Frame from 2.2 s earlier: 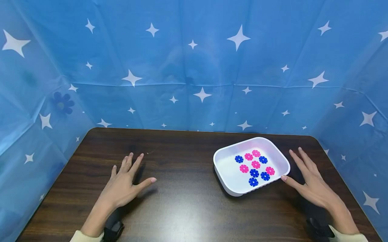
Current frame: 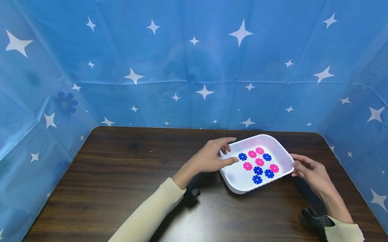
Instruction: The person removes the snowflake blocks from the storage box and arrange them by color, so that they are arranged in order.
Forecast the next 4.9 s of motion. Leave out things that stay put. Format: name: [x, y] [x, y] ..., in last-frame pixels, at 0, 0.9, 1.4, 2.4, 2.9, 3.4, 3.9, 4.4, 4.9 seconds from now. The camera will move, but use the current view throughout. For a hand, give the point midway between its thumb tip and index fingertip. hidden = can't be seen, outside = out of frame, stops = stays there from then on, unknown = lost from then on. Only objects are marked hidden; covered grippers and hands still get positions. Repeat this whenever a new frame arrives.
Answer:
blue snowflake block: [257, 179] [257, 179] [258, 180] [255, 181] [256, 181] [252, 171] [233, 158] [210, 154] [195, 163]
left hand: [229, 148] [250, 171] [250, 175] [247, 177] [247, 173] [242, 165] [224, 154] [204, 149] [190, 158]

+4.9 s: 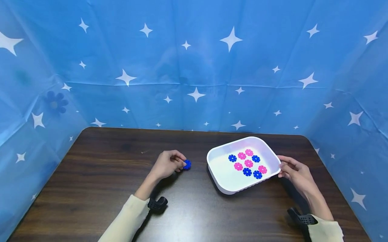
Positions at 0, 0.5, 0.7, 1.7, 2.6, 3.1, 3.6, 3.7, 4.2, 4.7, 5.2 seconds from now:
blue snowflake block: [247, 172] [247, 172] [247, 172] [247, 172] [247, 172] [246, 174] [248, 175] [248, 173] [244, 162] [225, 158] [199, 155]
left hand: [182, 159] [180, 161] [185, 155] [226, 153] [241, 167] [239, 170] [238, 167] [238, 166] [234, 157] [215, 154] [193, 150]

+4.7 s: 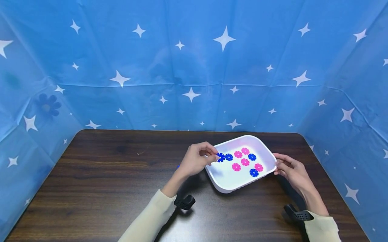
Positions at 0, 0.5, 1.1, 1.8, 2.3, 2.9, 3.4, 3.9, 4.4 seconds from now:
blue snowflake block: [221, 157] [195, 154] [172, 166] [170, 169] stops
left hand: [212, 154] [189, 150] [168, 160] [170, 159] [188, 148] [214, 149] [233, 158] [244, 167] [244, 170]

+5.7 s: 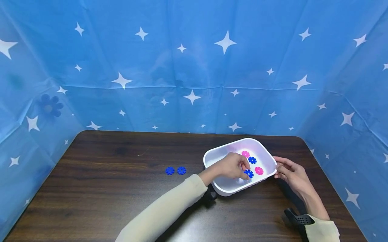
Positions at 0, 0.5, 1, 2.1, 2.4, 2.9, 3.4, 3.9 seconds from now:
blue snowflake block: [249, 174] [245, 169] [233, 167] [173, 161] [163, 166] [159, 170] [158, 170] hidden
left hand: [240, 171] [237, 167] [226, 165] [170, 159] [162, 163] [158, 167] [159, 164] [168, 156]

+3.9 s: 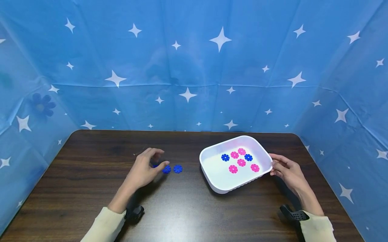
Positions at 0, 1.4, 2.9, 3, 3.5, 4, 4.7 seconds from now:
blue snowflake block: [226, 157] [226, 157] [226, 157] [226, 157] [228, 169] [229, 173] [231, 174]
left hand: [164, 155] [212, 152] [226, 158] [225, 158] [222, 165] [222, 169] [223, 166]

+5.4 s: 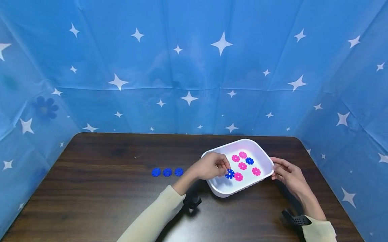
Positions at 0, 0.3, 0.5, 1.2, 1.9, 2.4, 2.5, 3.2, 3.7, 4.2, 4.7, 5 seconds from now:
blue snowflake block: [230, 174] [225, 171] [221, 169] [202, 168] [175, 165] [159, 166] [157, 168] [145, 172] stops
left hand: [221, 167] [216, 165] [212, 163] [195, 163] [169, 160] [155, 162] [153, 163] [142, 167] [143, 165] [160, 156] [181, 152] [195, 152]

